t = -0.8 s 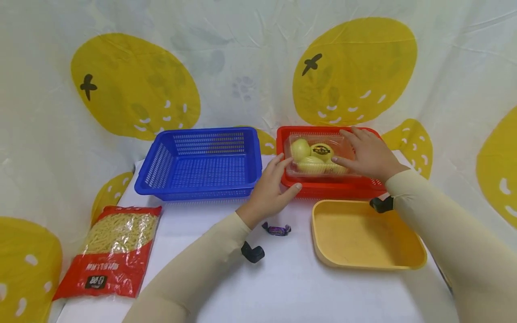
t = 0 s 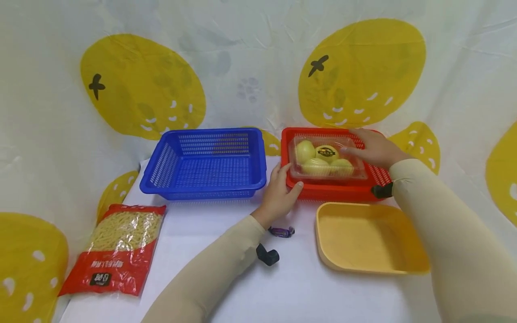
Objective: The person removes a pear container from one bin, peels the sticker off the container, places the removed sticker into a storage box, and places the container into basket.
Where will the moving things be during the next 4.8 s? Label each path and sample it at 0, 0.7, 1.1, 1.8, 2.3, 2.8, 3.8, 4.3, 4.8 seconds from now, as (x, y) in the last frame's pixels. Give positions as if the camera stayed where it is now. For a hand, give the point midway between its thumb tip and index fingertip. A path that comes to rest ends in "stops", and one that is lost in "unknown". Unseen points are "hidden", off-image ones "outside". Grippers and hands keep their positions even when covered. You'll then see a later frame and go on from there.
clear plastic container of pears: (327, 159) (327, 159) (326, 159) (327, 157) (330, 157) (341, 142) (325, 165) (284, 187) (243, 209)
black and gold sticker: (326, 152) (326, 152) (326, 152) (325, 151) (325, 150) (339, 132) (323, 151) (281, 174) (240, 198)
left hand: (301, 173) (301, 172) (301, 172) (302, 173) (302, 173) (303, 169) (272, 173) (220, 191) (188, 212)
right hand: (351, 140) (356, 140) (354, 144) (356, 140) (358, 134) (377, 123) (371, 142) (334, 163) (291, 183)

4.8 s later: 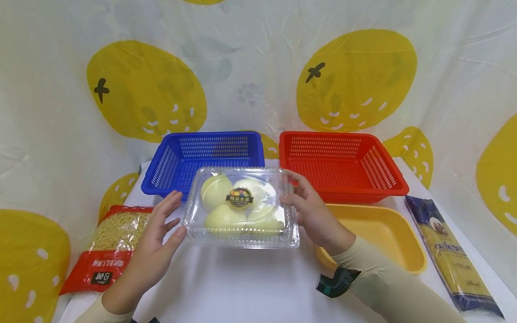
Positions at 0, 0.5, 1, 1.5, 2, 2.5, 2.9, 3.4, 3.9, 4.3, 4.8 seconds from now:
clear plastic container of pears: (242, 207) (213, 235) (211, 241) stops
black and gold sticker: (239, 197) (211, 227) (209, 235) (210, 234) (209, 234) (209, 234) (209, 234) (208, 235) (208, 235) (204, 233) (212, 227)
left hand: (189, 210) (165, 226) (170, 235) (173, 236) (178, 232) (186, 231) stops
right hand: (288, 184) (257, 209) (251, 219) (250, 217) (250, 215) (235, 220) (226, 232) (217, 235) (219, 229) (214, 227) (221, 219)

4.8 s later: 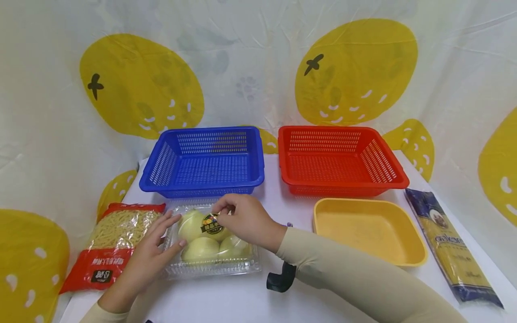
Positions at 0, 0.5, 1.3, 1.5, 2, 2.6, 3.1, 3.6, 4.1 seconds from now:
black and gold sticker: (212, 224) (237, 218) (308, 213) (324, 215) (345, 224) (347, 232) stops
left hand: (187, 228) (187, 229) (184, 227) (184, 228) (183, 227) (179, 224) (159, 200) (145, 181) (149, 174)
right hand: (222, 216) (245, 210) (316, 207) (332, 208) (354, 219) (354, 231) (327, 221) (283, 218) (254, 211)

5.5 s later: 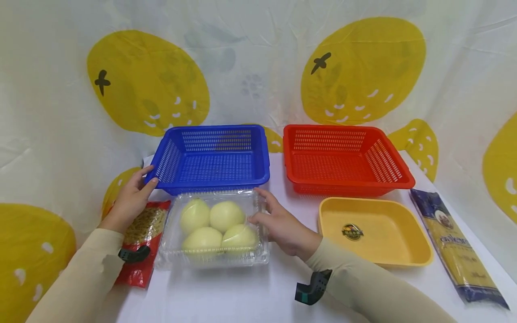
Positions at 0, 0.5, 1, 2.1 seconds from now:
clear plastic container of pears: (215, 228) (216, 193) (214, 152) (205, 156)
right hand: (256, 203) (259, 167) (254, 129) (235, 138)

